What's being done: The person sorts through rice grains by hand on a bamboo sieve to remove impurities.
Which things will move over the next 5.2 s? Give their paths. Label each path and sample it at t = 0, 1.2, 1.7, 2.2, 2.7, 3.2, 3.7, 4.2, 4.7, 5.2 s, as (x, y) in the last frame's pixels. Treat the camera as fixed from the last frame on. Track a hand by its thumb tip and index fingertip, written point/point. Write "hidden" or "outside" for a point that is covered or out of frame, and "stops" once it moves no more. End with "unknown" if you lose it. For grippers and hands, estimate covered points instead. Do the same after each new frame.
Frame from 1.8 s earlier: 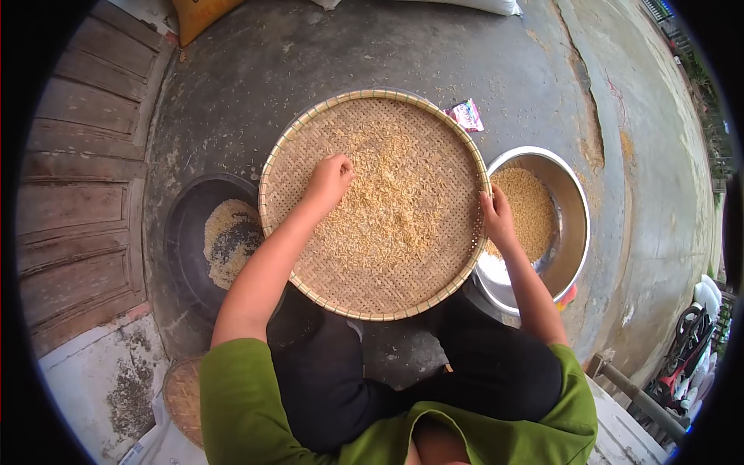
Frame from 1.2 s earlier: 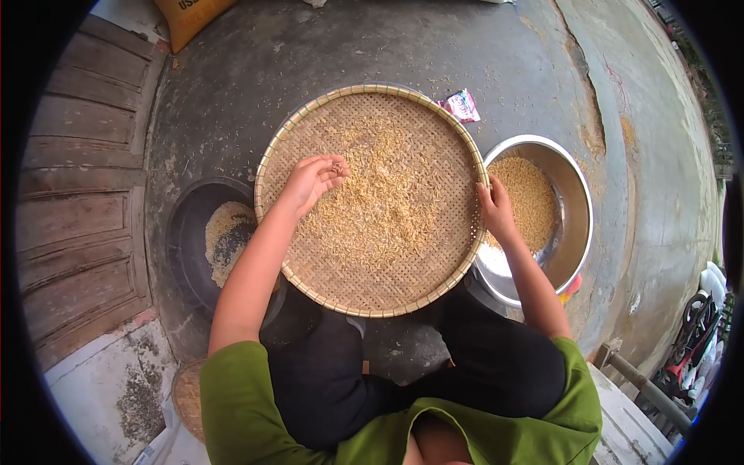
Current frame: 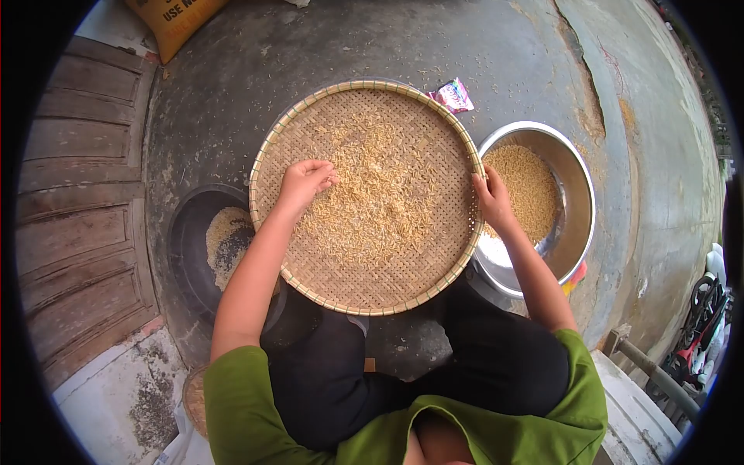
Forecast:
left hand: (329, 168)/(330, 166) (411, 182)/(410, 164) (332, 184)/(327, 180) (335, 181)/(337, 179) (328, 164)/(337, 171) (502, 152)/(510, 167) (339, 172)/(333, 161) (344, 181)/(342, 177) (337, 167)/(345, 177) (336, 170)/(345, 169)
right hand: (473, 177)/(477, 166) (474, 177)/(477, 166) (476, 179)/(495, 165) (477, 178)/(495, 164) (477, 176)/(490, 166) (476, 177)/(488, 166) (475, 176)/(483, 177) stops

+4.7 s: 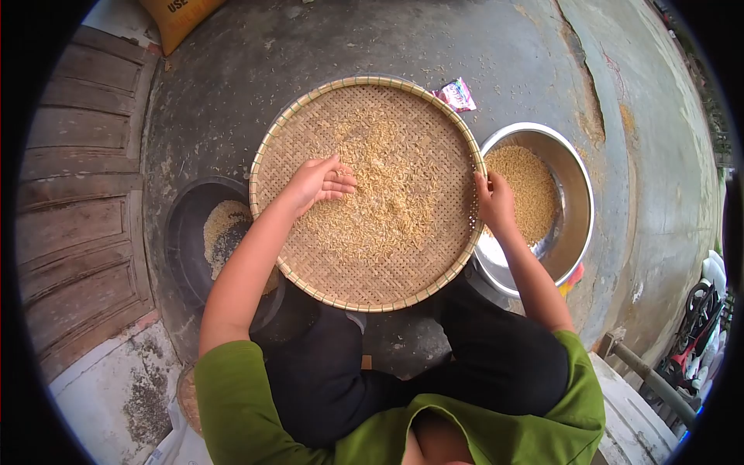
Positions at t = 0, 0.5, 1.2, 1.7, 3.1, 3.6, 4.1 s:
left hand: (340, 161)/(348, 171) (338, 165)/(347, 164) (465, 140)/(457, 125) (367, 192)/(366, 180) (355, 163)/(357, 163) (409, 161)/(402, 148) (376, 178)/(374, 179)

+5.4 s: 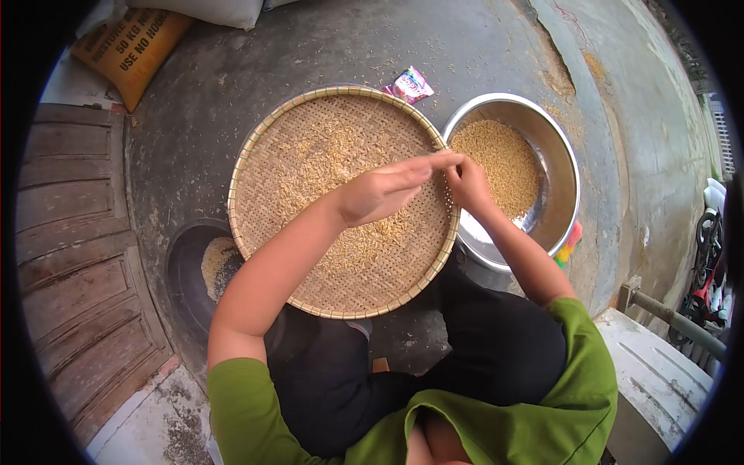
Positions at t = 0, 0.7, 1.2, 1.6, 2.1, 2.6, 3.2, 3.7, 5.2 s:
left hand: (422, 164)/(443, 152) (346, 198)/(340, 190) (334, 186)/(340, 185) (337, 183)/(344, 182) (325, 184)/(329, 179) (439, 136)/(451, 136) (313, 212)/(305, 206) (298, 202)/(306, 198) (300, 220)/(294, 207)
right hand: (442, 159)/(450, 163) (462, 154)/(454, 176) (461, 154)/(455, 170) (443, 166)/(449, 172) (440, 172)/(449, 170) (439, 172)/(448, 169) (439, 173)/(446, 172) (439, 173)/(446, 174) (438, 171)/(447, 179)

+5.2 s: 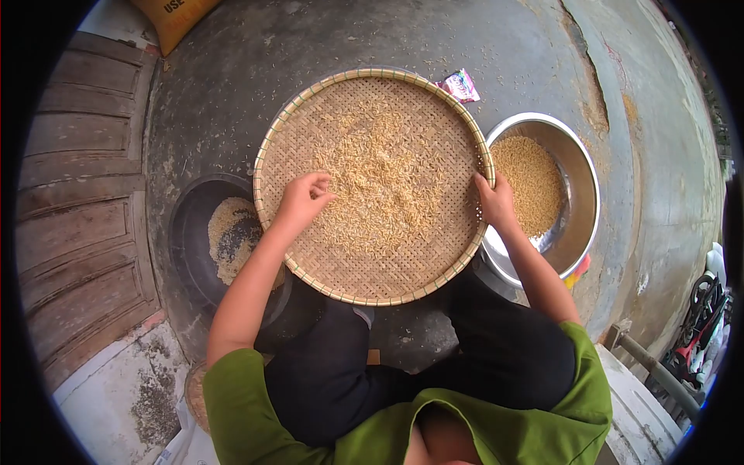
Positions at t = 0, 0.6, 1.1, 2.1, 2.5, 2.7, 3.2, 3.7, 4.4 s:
left hand: (330, 194)/(327, 180) (327, 183)/(332, 180) (322, 179)/(332, 176) (436, 155)/(442, 135) (344, 198)/(335, 189) (350, 196)/(343, 186) (328, 180)/(337, 177) (329, 170)/(334, 169) (341, 175)/(341, 164)

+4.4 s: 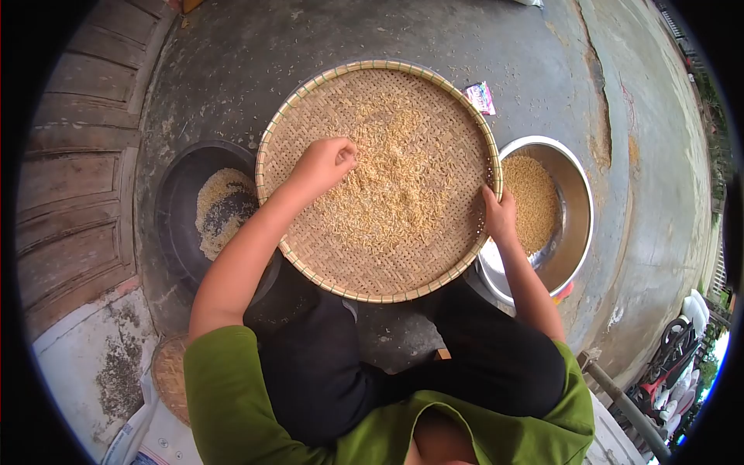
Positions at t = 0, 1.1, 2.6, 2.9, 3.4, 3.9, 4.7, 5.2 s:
left hand: (354, 163)/(355, 152) (342, 161)/(356, 163) (355, 174)/(357, 168) (348, 161)/(355, 157) (348, 168)/(353, 160) (352, 145)/(366, 151) (351, 178)/(348, 156) (355, 168)/(353, 164)
right hand: (484, 187)/(486, 194) (488, 182)/(492, 185) (492, 183)/(495, 188) (492, 184)/(495, 188) (492, 183)/(495, 185) (493, 183)/(496, 183) (491, 182)/(493, 188) (492, 182)/(492, 190)

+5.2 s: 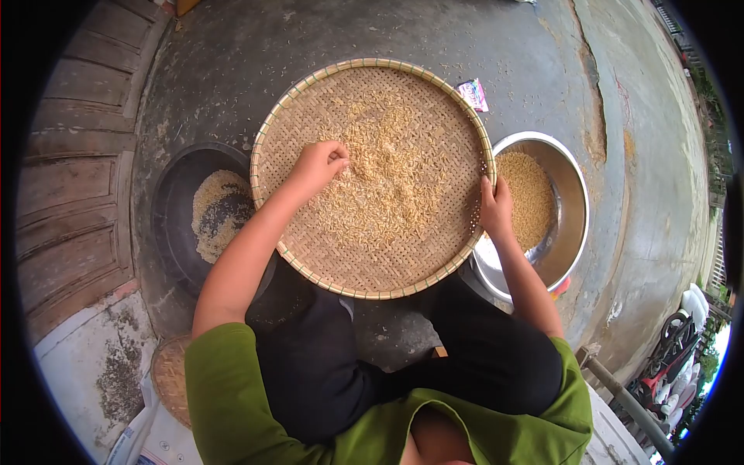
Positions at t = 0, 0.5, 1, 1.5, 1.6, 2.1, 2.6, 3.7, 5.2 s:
left hand: (347, 166)/(345, 162) (336, 151)/(345, 154) (341, 162)/(342, 157) (334, 159)/(339, 145) (334, 155)/(336, 144) (512, 199)/(513, 182) (372, 180)/(369, 170) (358, 150)/(362, 155) (415, 141)/(412, 135)

